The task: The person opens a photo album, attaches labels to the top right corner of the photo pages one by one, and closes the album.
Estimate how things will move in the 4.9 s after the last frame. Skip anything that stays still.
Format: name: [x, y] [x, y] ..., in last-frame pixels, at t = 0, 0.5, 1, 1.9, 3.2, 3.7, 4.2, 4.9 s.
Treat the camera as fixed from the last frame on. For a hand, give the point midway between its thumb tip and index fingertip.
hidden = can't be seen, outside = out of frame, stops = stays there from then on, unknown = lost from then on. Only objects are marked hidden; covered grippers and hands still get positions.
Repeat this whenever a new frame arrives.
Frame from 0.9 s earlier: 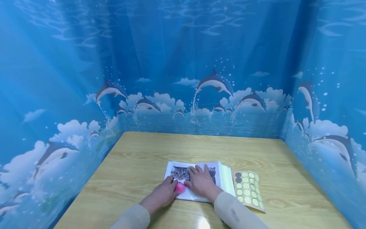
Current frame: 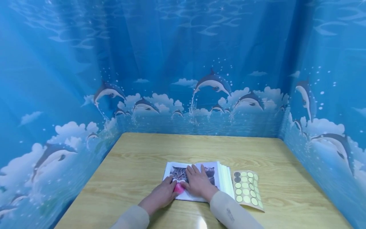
right hand: [183, 176] [185, 177] [185, 175] [184, 176] [209, 179] [225, 177] [248, 175] [250, 179]

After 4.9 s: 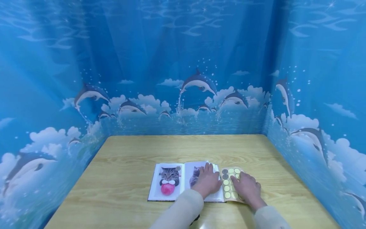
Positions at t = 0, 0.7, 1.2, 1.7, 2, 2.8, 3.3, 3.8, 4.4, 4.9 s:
sheet of round gold labels: [233, 184] [232, 183] [229, 175] [226, 172] [227, 173] [225, 176] [225, 179] [225, 178] [228, 182] [234, 184]
round gold label: [225, 177] [225, 171] [224, 167] [223, 164] [224, 164] [223, 166] [223, 168] [224, 167] hidden hidden
round gold label: [225, 171] [223, 165] [222, 161] [220, 158] [221, 158] [222, 159] [222, 160] [222, 161] [222, 165] [226, 172]
left hand: [220, 177] [225, 179] [221, 165] [217, 163] [222, 168] [222, 168] [222, 169] [222, 170] [220, 174] [221, 172]
right hand: [237, 175] [232, 171] [232, 164] [233, 162] [233, 163] [223, 167] [223, 168] [226, 167] [232, 165] [236, 166]

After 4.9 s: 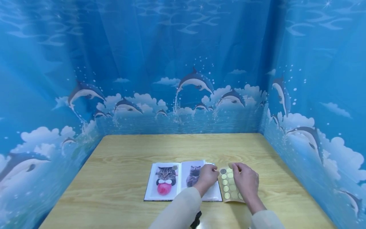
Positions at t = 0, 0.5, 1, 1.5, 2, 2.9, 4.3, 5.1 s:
left hand: [218, 172] [207, 170] [195, 183] [195, 187] stops
right hand: [233, 165] [228, 167] [221, 167] [207, 162] [202, 161] [196, 172] stops

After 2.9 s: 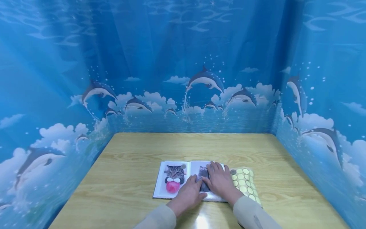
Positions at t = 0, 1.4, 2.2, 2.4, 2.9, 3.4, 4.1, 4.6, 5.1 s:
left hand: [204, 187] [203, 187] [203, 188] [203, 188] [203, 188] [204, 187] [202, 186] [199, 183] [198, 182]
right hand: [205, 172] [205, 172] [206, 171] [205, 171] [205, 172] [215, 173] [214, 177] stops

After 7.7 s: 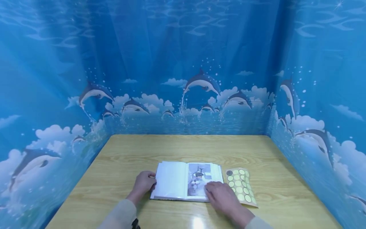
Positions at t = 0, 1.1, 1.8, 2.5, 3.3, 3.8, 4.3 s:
sheet of round gold labels: [240, 186] [235, 187] [239, 186] [226, 181] [224, 185] [227, 189] [224, 177]
round gold label: [229, 173] [228, 175] [231, 177] [214, 173] [212, 177] [216, 186] [222, 178]
left hand: [154, 179] [191, 170] [199, 173] [210, 173] [205, 172] [213, 184] [218, 180]
right hand: [205, 189] [239, 177] [243, 169] [231, 164] [228, 175] stops

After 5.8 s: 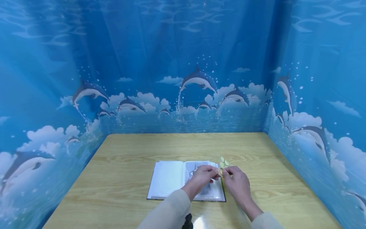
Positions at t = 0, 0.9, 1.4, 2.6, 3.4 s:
sheet of round gold labels: [224, 170] [246, 182] stops
left hand: [218, 173] [221, 177] [204, 178] [198, 190] [197, 190]
right hand: [223, 172] [232, 164] [224, 164] [206, 161] [200, 170]

